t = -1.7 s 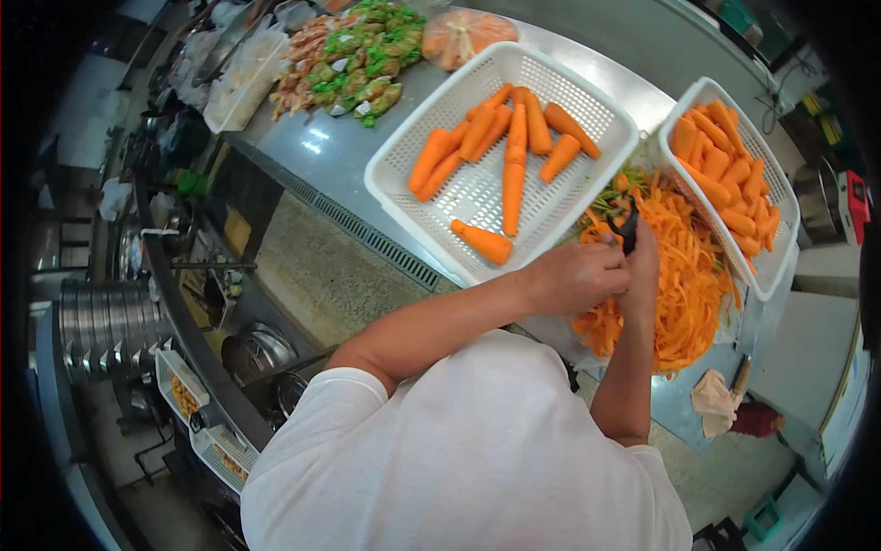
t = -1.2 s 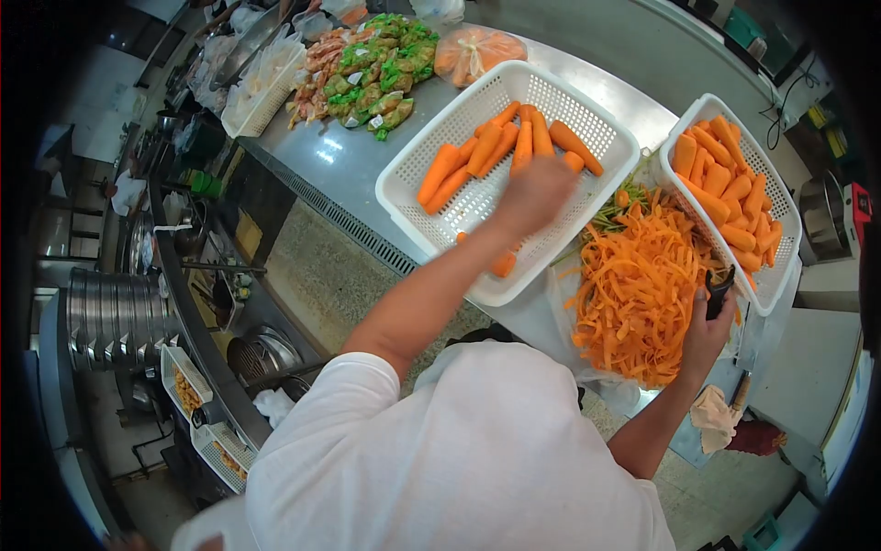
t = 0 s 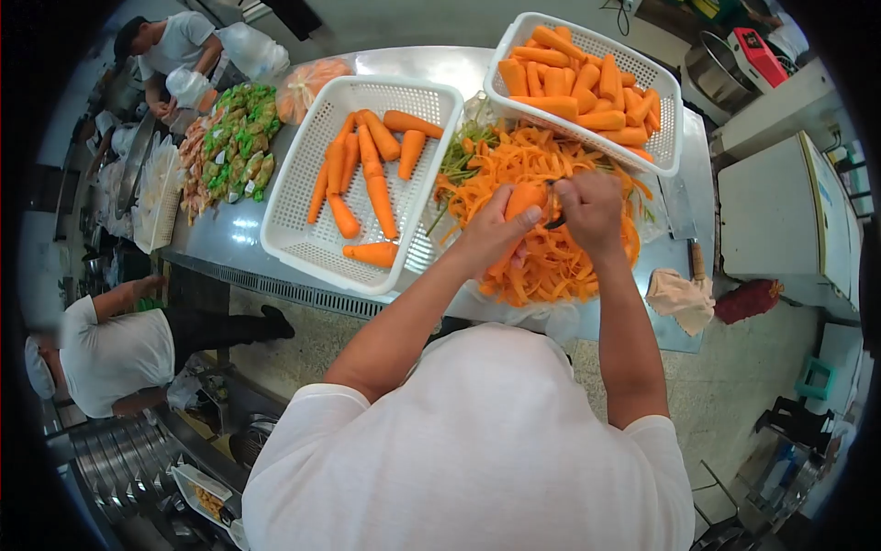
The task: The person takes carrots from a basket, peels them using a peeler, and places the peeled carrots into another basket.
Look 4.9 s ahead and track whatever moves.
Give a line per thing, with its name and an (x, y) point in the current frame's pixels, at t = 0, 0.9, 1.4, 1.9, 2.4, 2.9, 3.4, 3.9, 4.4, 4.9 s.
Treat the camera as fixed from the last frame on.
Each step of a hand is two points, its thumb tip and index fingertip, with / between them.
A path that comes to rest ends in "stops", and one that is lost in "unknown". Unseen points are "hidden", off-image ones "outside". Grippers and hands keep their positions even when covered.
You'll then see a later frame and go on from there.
black vegetable peeler: (556, 205) (555, 184) (558, 185) (559, 188) (556, 187) (580, 196) (571, 214) (559, 166) (549, 187) (522, 234)
thick orange carrot: (522, 209) (513, 222) (517, 221) (517, 220) (516, 227) (519, 181) (504, 181) (510, 207) stops
left hand: (539, 208)/(530, 198) (520, 188)/(524, 193) (522, 186)/(528, 193) (524, 179)/(528, 189) (515, 184)/(526, 202) (525, 164)/(512, 145) (488, 142)/(517, 157) (513, 177)/(534, 187) (509, 166)/(528, 170) (512, 163)/(529, 159)
right hand: (556, 181)/(573, 201) (556, 164)/(571, 186) (558, 165)/(572, 188) (561, 165)/(573, 191) (558, 166)/(571, 189) (586, 175)/(593, 201) (565, 189)/(588, 205) (548, 149)/(576, 161) (535, 174)/(566, 183) (520, 198)/(543, 196)

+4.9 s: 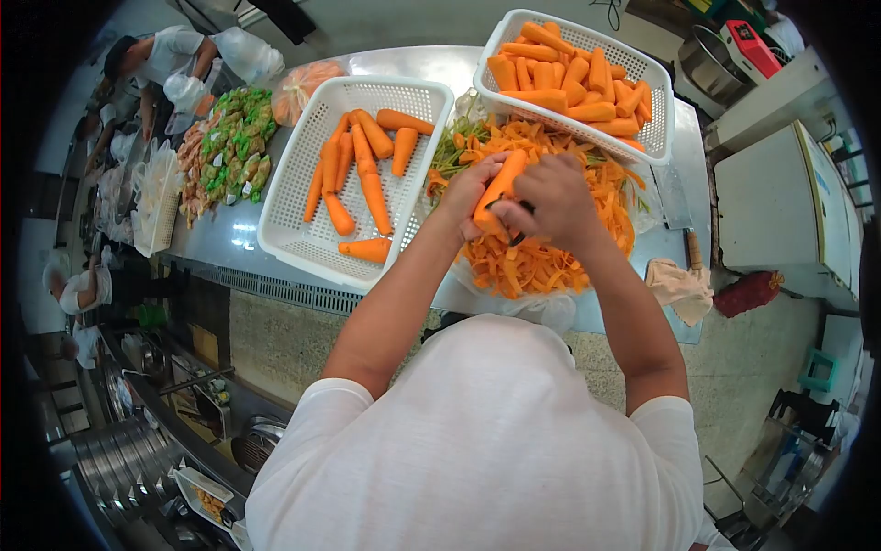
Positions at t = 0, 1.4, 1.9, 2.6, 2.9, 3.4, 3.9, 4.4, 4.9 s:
black vegetable peeler: (511, 222) (520, 203) (528, 184) (585, 214) (603, 246) (562, 219) (544, 154) (503, 221) (541, 186)
thick orange carrot: (500, 190) (495, 197) (504, 172) (572, 161) (578, 145) (512, 185) (507, 197) (503, 182) (487, 191)
left hand: (500, 154)/(518, 150) (500, 155)/(519, 154) (501, 158)/(521, 151) (573, 145)/(555, 135) (585, 166)/(572, 137) (508, 157)/(531, 168) (503, 165)/(523, 181) (492, 160)/(516, 170) (481, 159)/(509, 163)
right hand: (507, 186)/(531, 185) (506, 179)/(533, 182) (514, 166)/(538, 167) (598, 189)/(596, 216) (618, 226)/(614, 249) (559, 198)/(577, 210) (532, 133)/(556, 143) (485, 204)/(524, 203) (536, 162)/(561, 182)

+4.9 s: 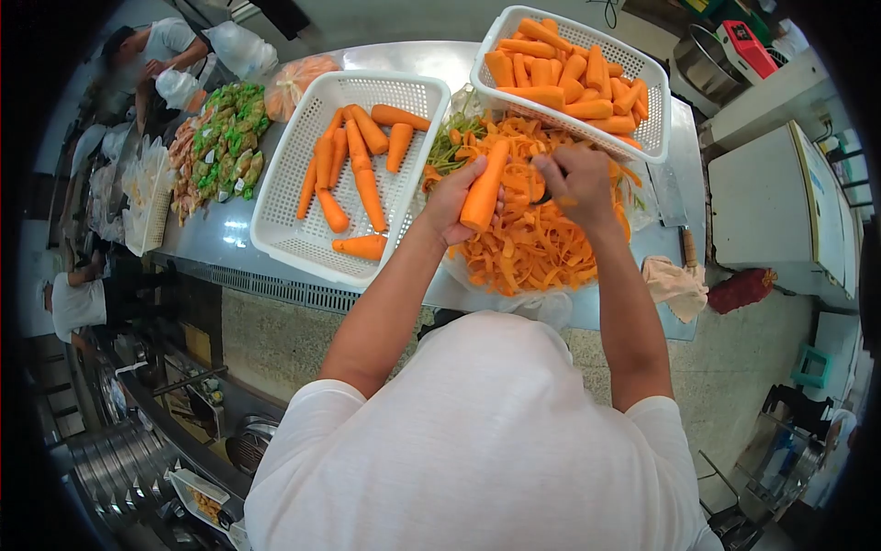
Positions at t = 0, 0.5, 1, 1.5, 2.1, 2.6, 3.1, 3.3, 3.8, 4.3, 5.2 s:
black vegetable peeler: (540, 183) (581, 149) (603, 240) (560, 242) (582, 219) (605, 259) (544, 230) (532, 206) (538, 198) (538, 193) (539, 186)
thick orange carrot: (485, 187) (485, 202) (506, 196) (524, 228) (553, 107) (532, 95) stops
long orange carrot: (369, 200) (369, 200) (369, 200) (369, 200) (369, 200) (372, 206) (431, 194) (491, 237) (500, 233) (502, 224) (505, 223)
left hand: (480, 156)/(507, 160) (482, 169)/(515, 174) (521, 169)/(532, 153) (552, 196)/(569, 200) (542, 82)/(550, 82) (371, 171)/(345, 156) (421, 169)/(437, 156) (502, 204)/(510, 199) (504, 189)/(523, 202) (509, 185)/(518, 187) (510, 181)/(516, 192)
right hand: (535, 159)/(560, 179) (577, 132)/(594, 153) (609, 219)/(613, 244) (558, 226)/(585, 240) (587, 202)/(591, 223) (615, 240)/(606, 261) (543, 208)/(558, 226) (526, 181)/(547, 198) (529, 178)/(552, 195) (530, 171)/(554, 190) (533, 163)/(553, 182)

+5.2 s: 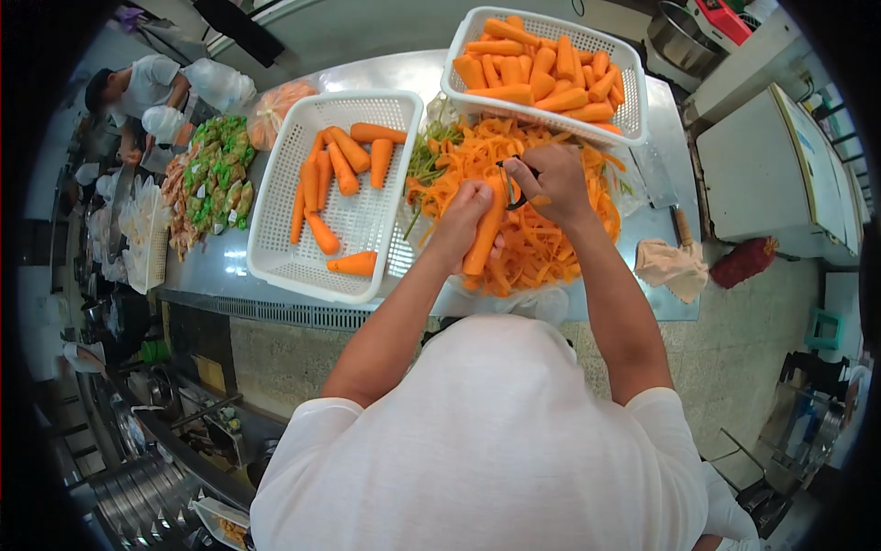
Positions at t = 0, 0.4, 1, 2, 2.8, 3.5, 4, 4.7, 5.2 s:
black vegetable peeler: (516, 185) (537, 170) (526, 177) (545, 188) (518, 217) (498, 216) (502, 209) (541, 150) (545, 152)
long orange carrot: (486, 226) (484, 229) (484, 230) (478, 224) (485, 175) (477, 183) (481, 207) stops
left hand: (487, 183)/(495, 194) (482, 183)/(494, 195) (482, 184)/(500, 201) (478, 182)/(498, 192) (470, 146)/(498, 152) (471, 160)/(496, 166) (479, 161)/(500, 171) (476, 169)/(499, 169) (484, 169)/(504, 170)
right hand: (506, 163)/(530, 179) (526, 147)/(545, 173) (514, 158)/(535, 176) (543, 168)/(558, 193) (504, 191)/(531, 190) (483, 187)/(501, 169) (477, 199)/(487, 172) (535, 133)/(546, 125) (538, 132)/(552, 122)

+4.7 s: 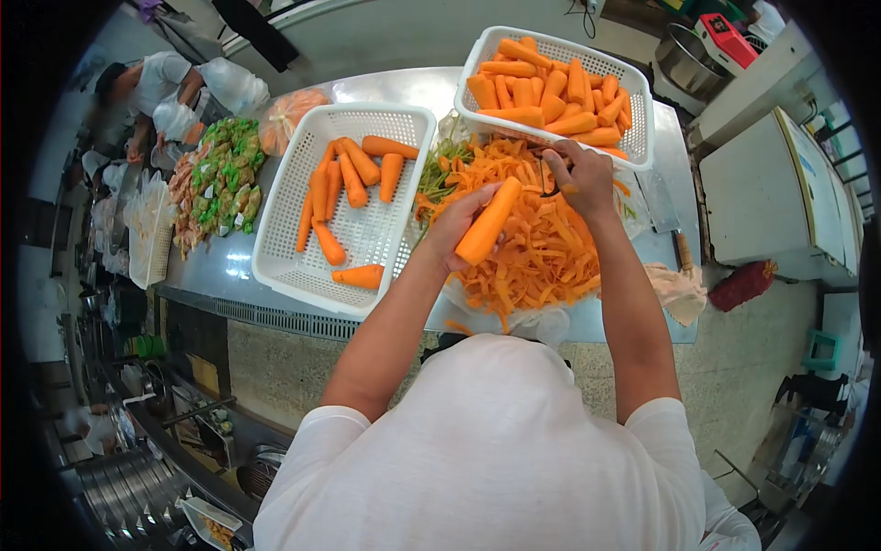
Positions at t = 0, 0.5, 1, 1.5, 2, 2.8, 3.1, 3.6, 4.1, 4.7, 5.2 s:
black vegetable peeler: (551, 174) (554, 175) (551, 174) (554, 176) (552, 183) (500, 245) (565, 174) (547, 227) (598, 256) (568, 272) (540, 200)
long orange carrot: (487, 222) (491, 223) (488, 223) (487, 222) (482, 220) (484, 213) (481, 223) (483, 226) (533, 70) stops
strip of carrot peel: (458, 326) (458, 326) (458, 326) (458, 326) (458, 326) (458, 326) (458, 326) (458, 326) (458, 326) (476, 334) hidden
left hand: (487, 190)/(509, 190) (495, 190)/(514, 191) (494, 185)/(512, 188) (493, 191)/(511, 184) (487, 189)/(505, 187) (488, 175)/(509, 175) (486, 184)/(503, 185) (498, 197)/(509, 188) (521, 171)/(518, 162) (458, 329)/(455, 324) (505, 209)/(510, 202)
right hand: (545, 157)/(556, 149) (549, 156)/(562, 147) (541, 158)/(551, 150) (546, 156)/(560, 149) (544, 165)/(558, 157) (484, 227)/(497, 203) (561, 154)/(572, 153) (541, 204)/(550, 193) (606, 241)/(596, 236) (546, 270)/(574, 256) (528, 203)/(553, 192)

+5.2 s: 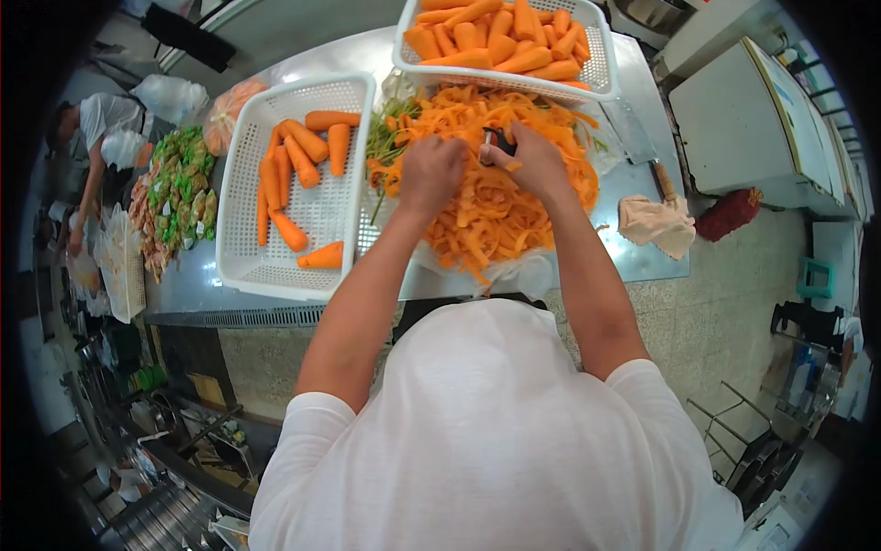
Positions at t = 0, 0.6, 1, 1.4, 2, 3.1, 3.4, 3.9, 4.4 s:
black vegetable peeler: (498, 143) (588, 245) (578, 261) (589, 234) (534, 180) (491, 149) (484, 154) (490, 141) (489, 133)
short tapered orange carrot: (324, 258) (324, 258) (324, 258) (333, 256) (331, 264) (463, 185) (465, 189) (463, 178) (459, 168)
left hand: (461, 158)/(466, 150) (446, 188)/(446, 174) (393, 214)/(392, 204) (339, 258)/(332, 242) (348, 247)/(344, 248) (438, 148)/(460, 157) (443, 142)/(462, 155) (447, 141)/(463, 152) (438, 130)/(455, 141)
right hand: (484, 148)/(512, 133) (586, 231)/(601, 236) (582, 234)/(593, 221) (595, 202)/(603, 206) (536, 135)/(542, 132) (484, 117)/(498, 135) (480, 123)/(493, 141) (480, 113)/(493, 126) (486, 102)/(494, 119)

